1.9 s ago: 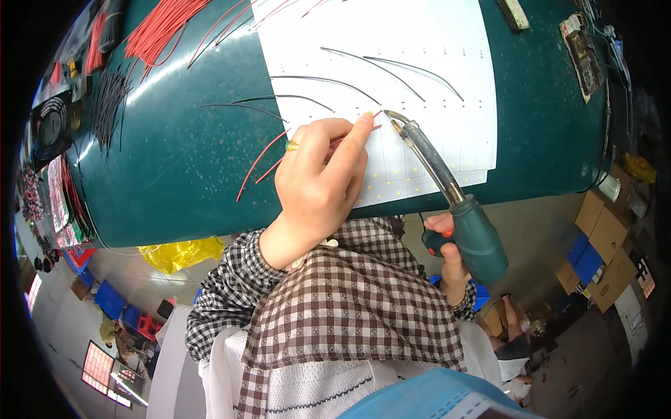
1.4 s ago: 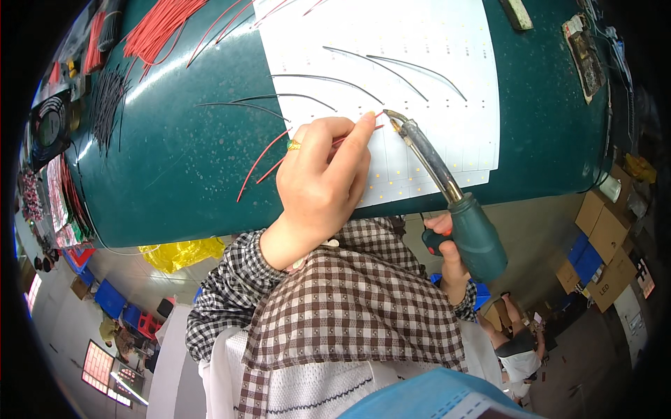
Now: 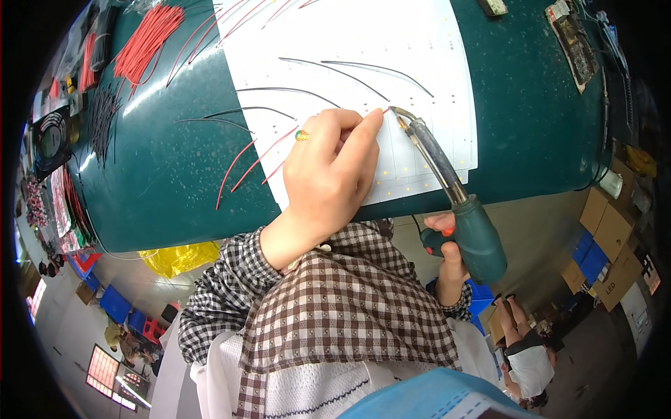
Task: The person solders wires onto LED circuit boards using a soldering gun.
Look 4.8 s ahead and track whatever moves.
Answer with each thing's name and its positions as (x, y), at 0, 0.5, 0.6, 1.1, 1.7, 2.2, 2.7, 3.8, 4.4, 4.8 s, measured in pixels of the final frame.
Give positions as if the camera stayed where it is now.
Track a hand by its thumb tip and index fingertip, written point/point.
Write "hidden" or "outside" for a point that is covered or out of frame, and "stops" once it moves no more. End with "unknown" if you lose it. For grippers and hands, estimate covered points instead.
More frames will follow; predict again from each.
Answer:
green soldering gun: (473, 225) (470, 222) (470, 221) (477, 225) (479, 223) (500, 213) (515, 221) (475, 233) (473, 227) (471, 226)
short red wire: (385, 111) (383, 111) (383, 111) (386, 112) (387, 111) (402, 175) stops
left hand: (362, 136)/(377, 116) (363, 136)/(375, 115) (363, 135)/(376, 114) (364, 137)/(378, 116) (365, 134)/(383, 113) (343, 149)/(354, 120) (180, 60)/(170, 63) (389, 135)/(387, 136) (391, 137)/(388, 137) unknown
right hand: (443, 245)/(443, 216) (441, 242)/(439, 216) (440, 243)/(438, 217) (446, 245)/(444, 214) (449, 245)/(457, 199) (486, 235)/(481, 188) (498, 234)/(492, 189) (451, 250)/(451, 214) (446, 242)/(442, 222) (446, 241)/(443, 219)

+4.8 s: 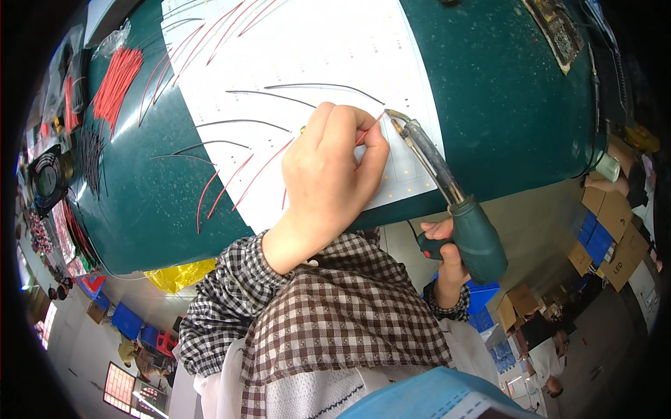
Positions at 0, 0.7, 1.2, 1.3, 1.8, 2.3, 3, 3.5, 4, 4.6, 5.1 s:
green soldering gun: (471, 227) (514, 224) (635, 262) hidden (646, 256) (597, 228) (585, 211) (594, 237) (601, 218) (576, 157) (503, 69)
green circuit board with wires: hidden hidden hidden hidden hidden outside outside outside (306, 107) (318, 108) (322, 120)
short red wire: (372, 124) (361, 135) (406, 144) (422, 135) (423, 204) stops
right hand: (443, 247)/(439, 220) (499, 250)/(488, 197) (630, 274)/(631, 236) (640, 294)/(645, 262) (649, 271)/(641, 229) (598, 242)/(589, 207) (585, 220)/(572, 188) (594, 250)/(584, 211) (603, 240)/(583, 190) (592, 179)/(539, 122) (537, 94)/(461, 57)

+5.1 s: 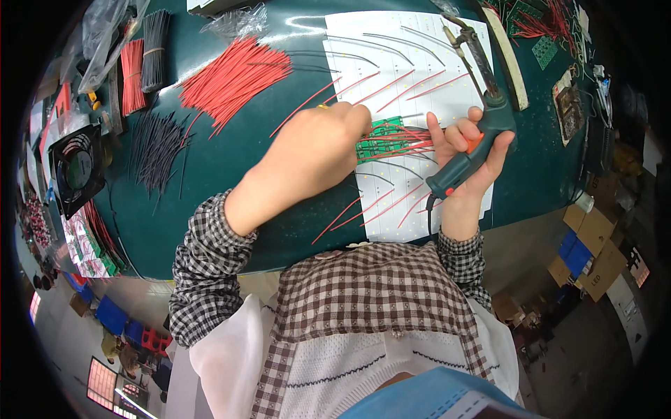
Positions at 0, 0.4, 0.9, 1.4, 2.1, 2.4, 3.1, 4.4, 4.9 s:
green soldering gun: (496, 124) (497, 123) (503, 124) (474, 92) (469, 100) (469, 98) (504, 141) (466, 163) (465, 164)
green circuit board with wires: (377, 139) (374, 143) (371, 149) (376, 145) (368, 142) (367, 145) (367, 147) (372, 153) (372, 153)
left hand: (342, 138)/(355, 127) (349, 143)/(352, 132) (361, 145)/(359, 137) (370, 143)/(367, 133) (353, 117)/(366, 107) (331, 98)/(336, 97) (332, 89)/(334, 95) (338, 96)/(332, 97) (338, 97)/(332, 97)
right hand: (514, 139)/(473, 113) (513, 140)/(473, 114) (521, 145)/(479, 117) (498, 107)/(449, 81) (491, 122)/(437, 88) (490, 123)/(434, 91) (509, 176)/(464, 125) (438, 187)/(431, 165) (436, 185)/(431, 161)

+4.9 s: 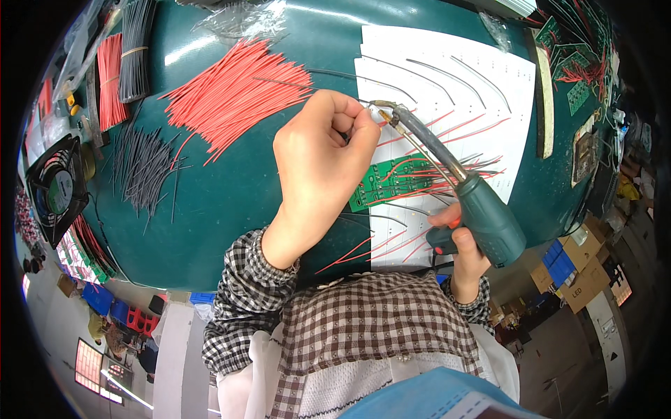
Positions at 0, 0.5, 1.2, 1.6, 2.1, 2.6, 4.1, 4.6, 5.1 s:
green soldering gun: (484, 209) (491, 213) (505, 217) (504, 217) (496, 217) (489, 215) (488, 218) (483, 215) (488, 219)
left hand: (362, 117)/(355, 117) (365, 118)/(356, 118) (367, 140)/(363, 133) (359, 120)/(358, 115) (364, 127)/(358, 125) (366, 128)/(358, 129) unknown
right hand: (455, 232)/(449, 195) (464, 237)/(455, 195) (484, 238)/(476, 189) (485, 239)/(474, 187) (471, 241)/(463, 192) (463, 240)/(453, 204) (458, 243)/(453, 201) (455, 239)/(445, 219) (458, 243)/(453, 207)

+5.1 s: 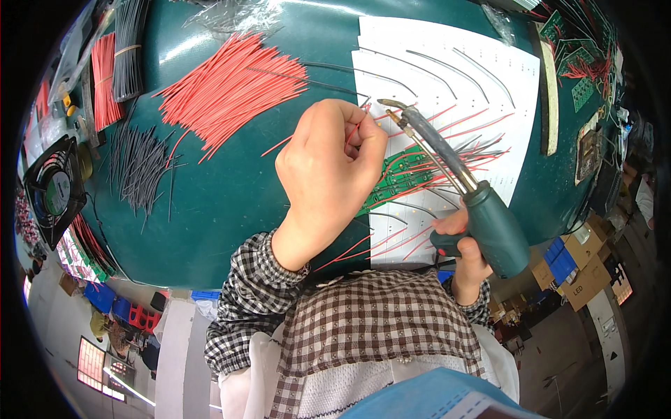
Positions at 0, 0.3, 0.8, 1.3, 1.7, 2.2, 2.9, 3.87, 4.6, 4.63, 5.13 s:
green soldering gun: (491, 218) (496, 217) (534, 163) (536, 176) (542, 167) (530, 141) (529, 146) (526, 153) (526, 156) (526, 156) (547, 190)
green circuit board with wires: (394, 176) (395, 174) (384, 181) (394, 171) (392, 175) (394, 178) (399, 184) (421, 174) (405, 171) (407, 169) (397, 158)
left hand: (363, 122)/(357, 123) (363, 121)/(356, 122) (359, 213)/(334, 150) (368, 173)/(371, 159) (373, 177)/(369, 170) (367, 181)/(369, 174) (372, 195)/(375, 181) (406, 199)/(408, 192) (400, 116)/(393, 114) (401, 114)/(393, 112) (424, 182)/(422, 179)
right hand: (459, 243)/(454, 205) (467, 243)/(465, 195) (547, 187)/(502, 149) (546, 202)/(507, 158) (553, 195)/(512, 149) (544, 164)/(497, 123) (542, 171)/(496, 125) (540, 176)/(493, 132) (537, 184)/(488, 138) (537, 184)/(488, 138) (553, 223)/(520, 168)

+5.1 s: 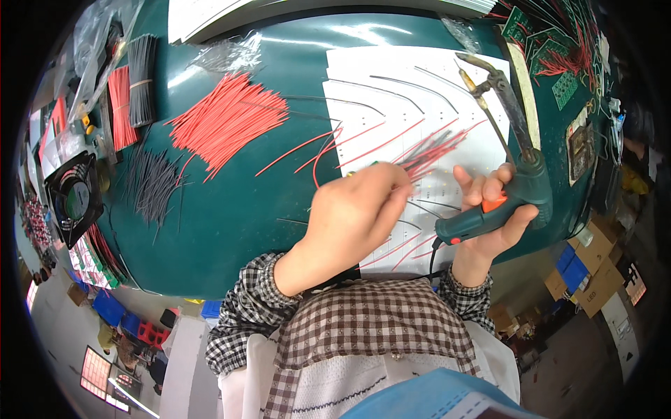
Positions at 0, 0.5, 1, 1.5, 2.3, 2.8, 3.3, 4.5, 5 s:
green soldering gun: (529, 186) (531, 204) (538, 226) (556, 248) (562, 221) (550, 219) (553, 218) (488, 221) (481, 218)
green circuit board with wires: (369, 168) (350, 201) stops
left hand: (403, 190)/(401, 187) (410, 217)/(407, 213) (406, 218)/(412, 211) outside (469, 406)/(481, 400) (314, 100)/(299, 101) (314, 102)/(300, 84) (351, 114)/(351, 109) (351, 114)/(351, 109)
right hand: (539, 218)/(500, 168) (538, 227)/(509, 184) (544, 243)/(523, 205) (559, 262)/(550, 225) (563, 244)/(549, 206) (552, 241)/(534, 199) (556, 242)/(536, 200) (465, 245)/(458, 201) (451, 241)/(450, 207)

